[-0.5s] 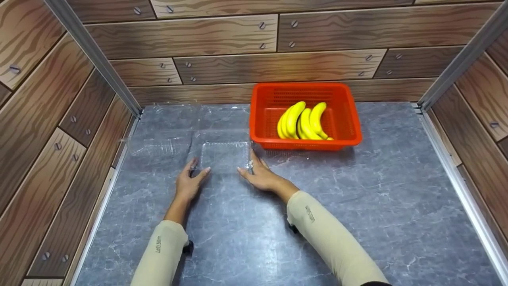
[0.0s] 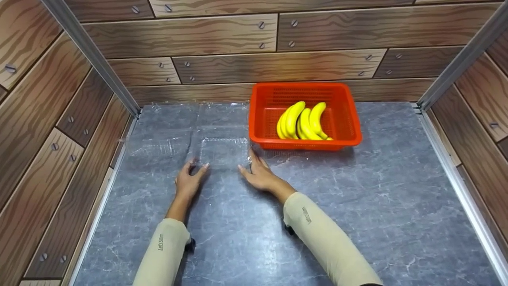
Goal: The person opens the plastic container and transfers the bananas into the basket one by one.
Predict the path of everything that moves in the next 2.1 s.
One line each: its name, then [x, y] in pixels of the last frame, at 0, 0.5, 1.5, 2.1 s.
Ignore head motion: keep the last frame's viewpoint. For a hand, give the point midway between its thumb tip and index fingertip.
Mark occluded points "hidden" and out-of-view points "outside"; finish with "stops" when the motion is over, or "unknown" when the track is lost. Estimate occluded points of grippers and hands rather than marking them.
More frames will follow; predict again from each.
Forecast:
left hand: [212, 165] [208, 164] [210, 165] [217, 176]

